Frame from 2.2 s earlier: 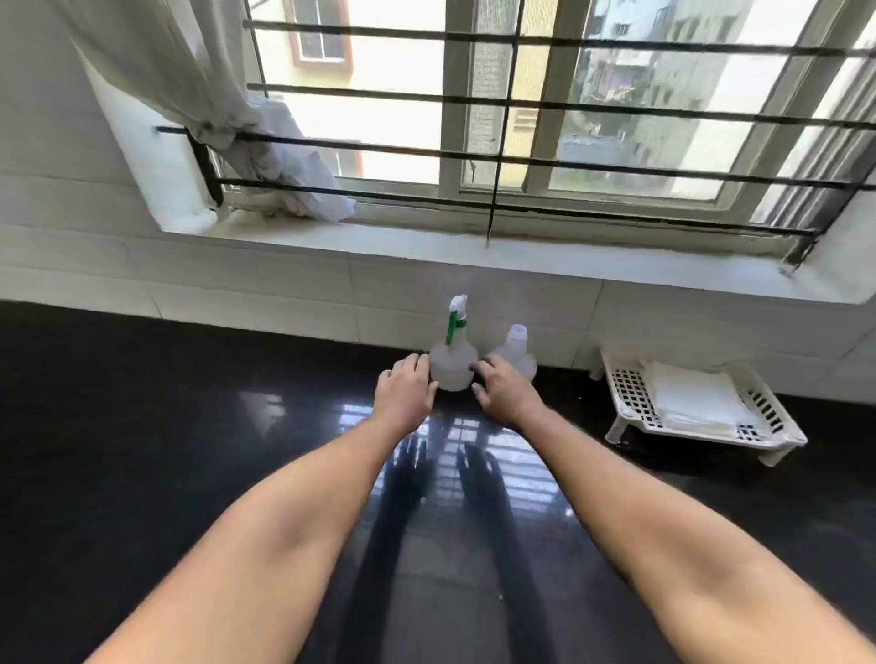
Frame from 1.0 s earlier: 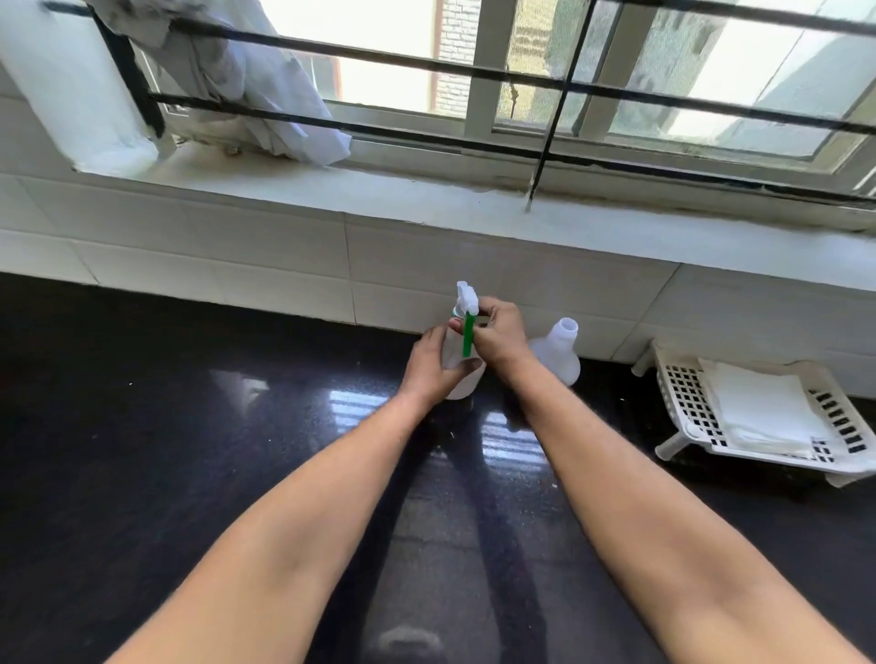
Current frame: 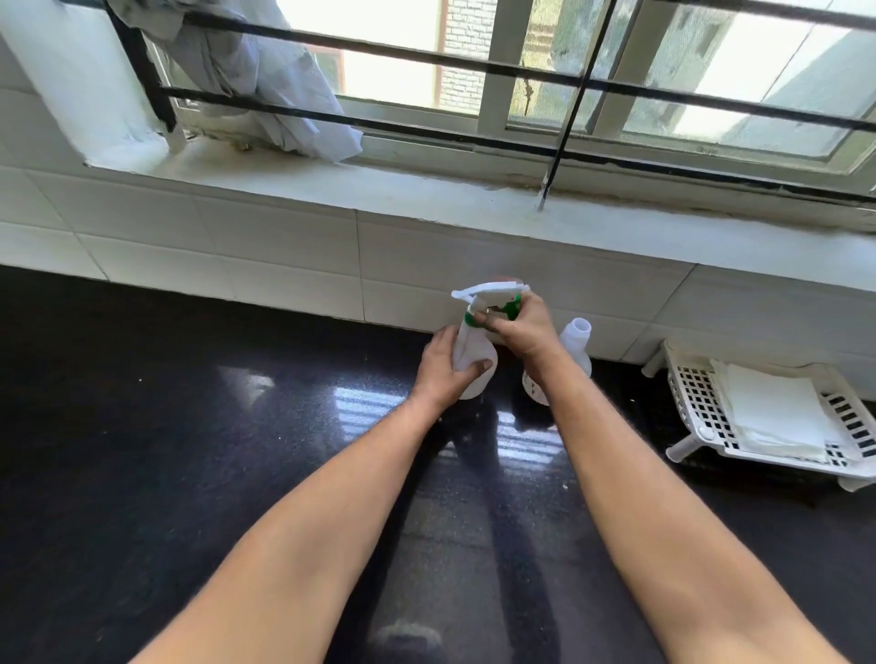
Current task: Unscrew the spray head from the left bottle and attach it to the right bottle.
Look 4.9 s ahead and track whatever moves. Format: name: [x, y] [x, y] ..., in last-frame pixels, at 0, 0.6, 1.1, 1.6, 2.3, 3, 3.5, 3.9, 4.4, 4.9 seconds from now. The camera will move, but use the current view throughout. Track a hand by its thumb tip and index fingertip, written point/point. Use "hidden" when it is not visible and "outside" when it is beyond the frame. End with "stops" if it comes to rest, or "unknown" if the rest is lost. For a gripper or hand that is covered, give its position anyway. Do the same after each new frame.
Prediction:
white and green spray head: [489, 297] [481, 303] [462, 306] [493, 297] [498, 275] [502, 248] [484, 249] [470, 243] [564, 119] [644, 147]
left hand: [491, 361]/[470, 334] [492, 362]/[470, 337] [491, 359]/[465, 323] [490, 361]/[468, 334] [492, 362]/[469, 334] [496, 314]/[482, 304] [479, 328]/[478, 299] [490, 334]/[467, 324] [486, 333]/[474, 312] [480, 325]/[472, 301]
right hand: [469, 319]/[484, 291] [497, 272]/[493, 278] [466, 298]/[446, 299] [513, 299]/[495, 291] [515, 266]/[500, 258] [488, 245]/[500, 226] [454, 295]/[473, 278] [449, 272]/[467, 260] [532, 145]/[541, 150] [607, 146]/[610, 160]

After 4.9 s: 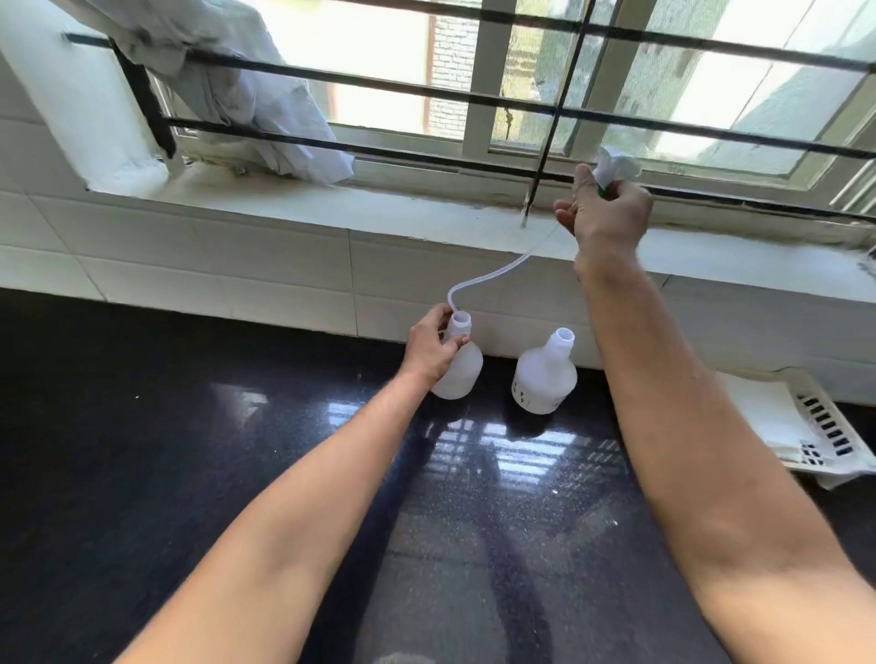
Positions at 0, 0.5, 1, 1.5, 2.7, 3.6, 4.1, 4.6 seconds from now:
white and green spray head: [613, 170] [638, 216] [672, 205] [842, 243] [683, 219] [582, 293] [568, 309] [570, 310]
translucent bottle with black markings: [545, 374] [545, 374] [545, 374] [545, 374] [561, 383] [557, 379] stops
left hand: [469, 336]/[461, 313] [463, 305]/[462, 300] [458, 312]/[453, 281] [538, 343]/[527, 316] [583, 336]/[576, 318] [573, 345]/[561, 328] [563, 368]/[551, 346] [560, 365]/[553, 347]
right hand: [580, 169]/[584, 181] [614, 210]/[608, 224] [648, 189]/[636, 211] [815, 222]/[791, 245] [642, 230]/[661, 235] [567, 325]/[571, 306] [559, 344]/[560, 330] [551, 334]/[568, 328]

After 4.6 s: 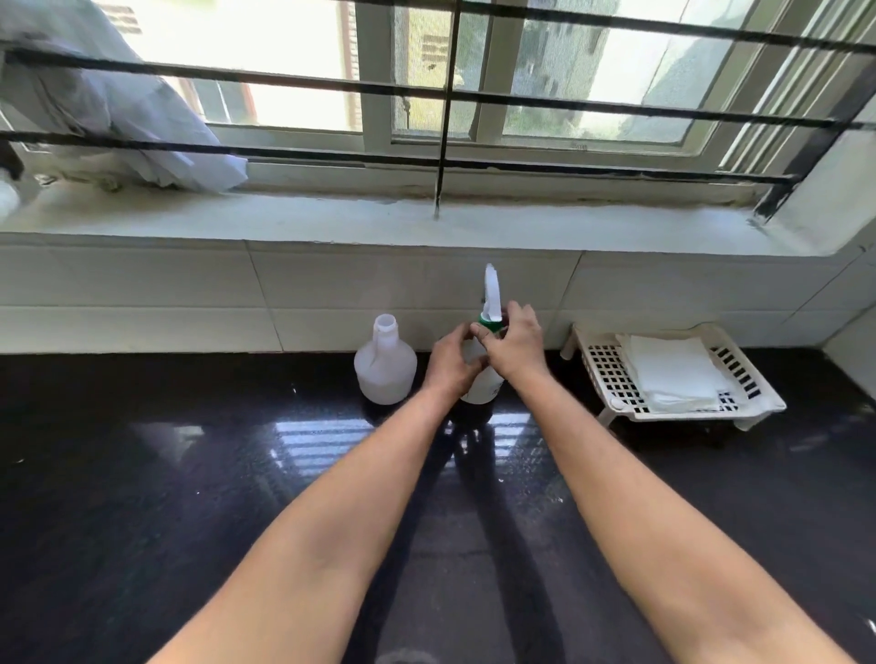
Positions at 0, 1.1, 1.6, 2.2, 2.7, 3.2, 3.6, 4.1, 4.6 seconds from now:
left hand: [491, 353]/[482, 336] [490, 319]/[489, 307] [492, 322]/[487, 312] [483, 365]/[482, 337] stops
right hand: [475, 324]/[493, 316] [485, 329]/[483, 316] [482, 332]/[489, 318] [469, 336]/[486, 317] [470, 343]/[497, 335] [481, 339]/[497, 334] [475, 346]/[492, 341] [481, 343]/[490, 341] [482, 347]/[490, 348]

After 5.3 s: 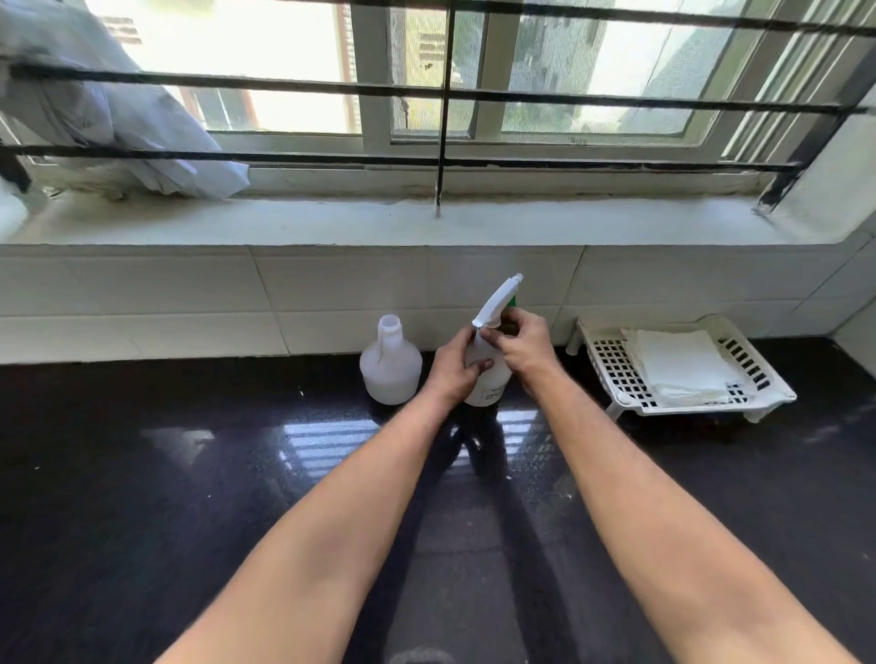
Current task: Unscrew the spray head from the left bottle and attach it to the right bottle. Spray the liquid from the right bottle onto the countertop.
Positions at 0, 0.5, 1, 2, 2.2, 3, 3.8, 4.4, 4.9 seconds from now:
white and green spray head: [497, 303] [496, 303] [496, 304] [495, 306] [498, 307] [584, 438] [604, 552] [475, 503] [587, 503]
translucent bottle with black markings: [486, 374] [484, 374] [483, 376] [478, 380] [482, 376] [579, 558] [697, 656] [558, 586] [670, 605]
left hand: [489, 363]/[482, 328] [487, 365]/[482, 327] [487, 356]/[488, 342] [482, 340]/[487, 352] [503, 365]/[488, 349] [608, 653]/[559, 535] outside outside outside
right hand: [479, 331]/[482, 317] [480, 334]/[478, 320] [473, 329]/[477, 322] [464, 326]/[475, 319] [469, 336]/[479, 324] [560, 538]/[530, 460] [607, 629]/[604, 591] [483, 561]/[491, 536] [596, 578]/[585, 534]

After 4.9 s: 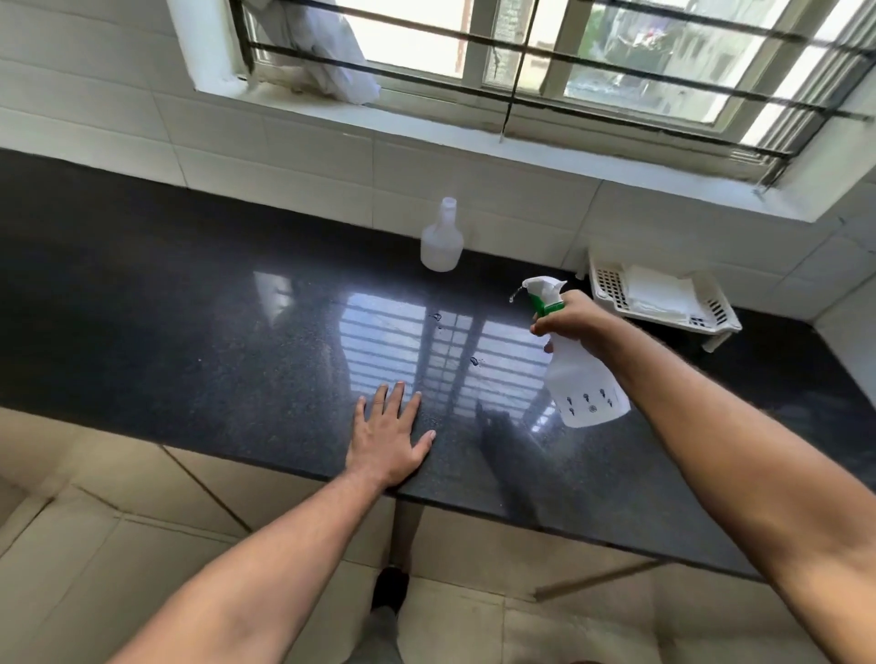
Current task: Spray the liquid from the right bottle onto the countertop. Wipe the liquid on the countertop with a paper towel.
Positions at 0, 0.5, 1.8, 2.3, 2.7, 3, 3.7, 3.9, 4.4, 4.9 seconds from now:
white and green spray head: [543, 293] [501, 348] [555, 267] [545, 210] [525, 203] [516, 196] stops
translucent bottle with black markings: [583, 383] [563, 442] [540, 363] [519, 284] [503, 265] [496, 253] stops
white paper towel: [661, 292] [661, 292] [661, 292] [661, 292] [661, 292] [661, 292] [661, 292] [661, 292] [662, 288] [695, 253]
left hand: [431, 429]/[416, 387] [426, 426]/[396, 389] [475, 394]/[437, 357] [537, 304]/[500, 272] [500, 290]/[479, 262] [482, 311]/[471, 283] [568, 294]/[559, 284] [612, 284]/[613, 279] [612, 286]/[617, 285] [696, 255]/[670, 212]
right hand: [537, 336]/[539, 322] [501, 391]/[499, 374] [518, 291]/[531, 288] [509, 245]/[529, 228] [506, 236]/[516, 227] [499, 223]/[509, 217] [621, 272]/[617, 267] [656, 296]/[655, 288] [649, 294]/[644, 295] [716, 240]/[721, 240]

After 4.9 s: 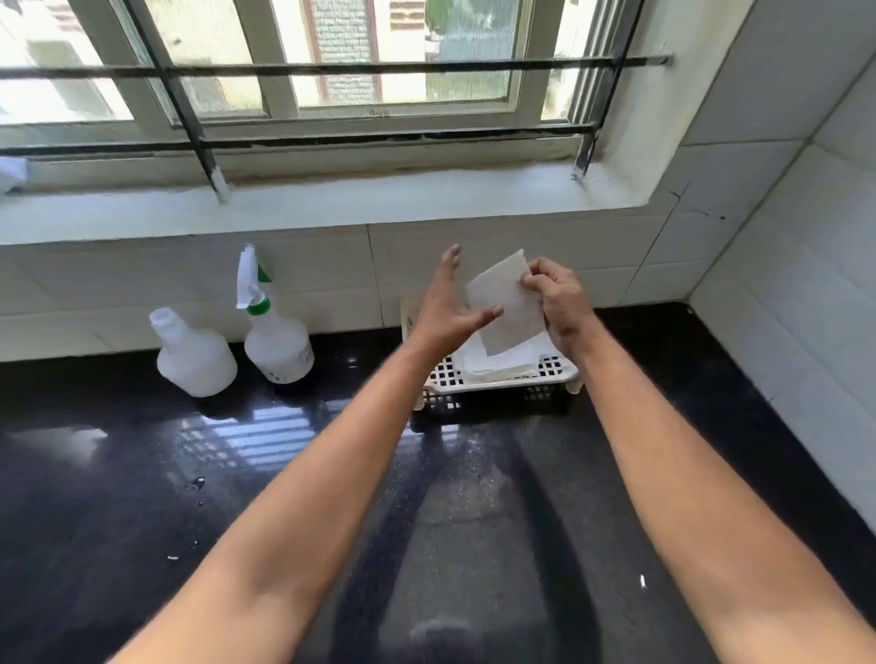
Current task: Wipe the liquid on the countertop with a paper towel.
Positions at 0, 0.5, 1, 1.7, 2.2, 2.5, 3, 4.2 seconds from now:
white paper towel: [505, 301] [434, 396] [353, 395] [266, 456] [193, 476] [153, 494] [237, 483] [194, 494]
left hand: [502, 310]/[460, 251] [422, 384]/[419, 371] [240, 435]/[241, 424] [111, 519]/[114, 479] [109, 520]/[115, 478] [104, 523]/[112, 480] [105, 523]/[110, 482] [99, 523]/[91, 483]
right hand: [522, 280]/[523, 285] [428, 385]/[427, 370] [368, 414]/[354, 389] [202, 473]/[275, 422] [115, 513]/[169, 451] [96, 575]/[160, 484] [213, 507]/[252, 479] [138, 528]/[192, 469]

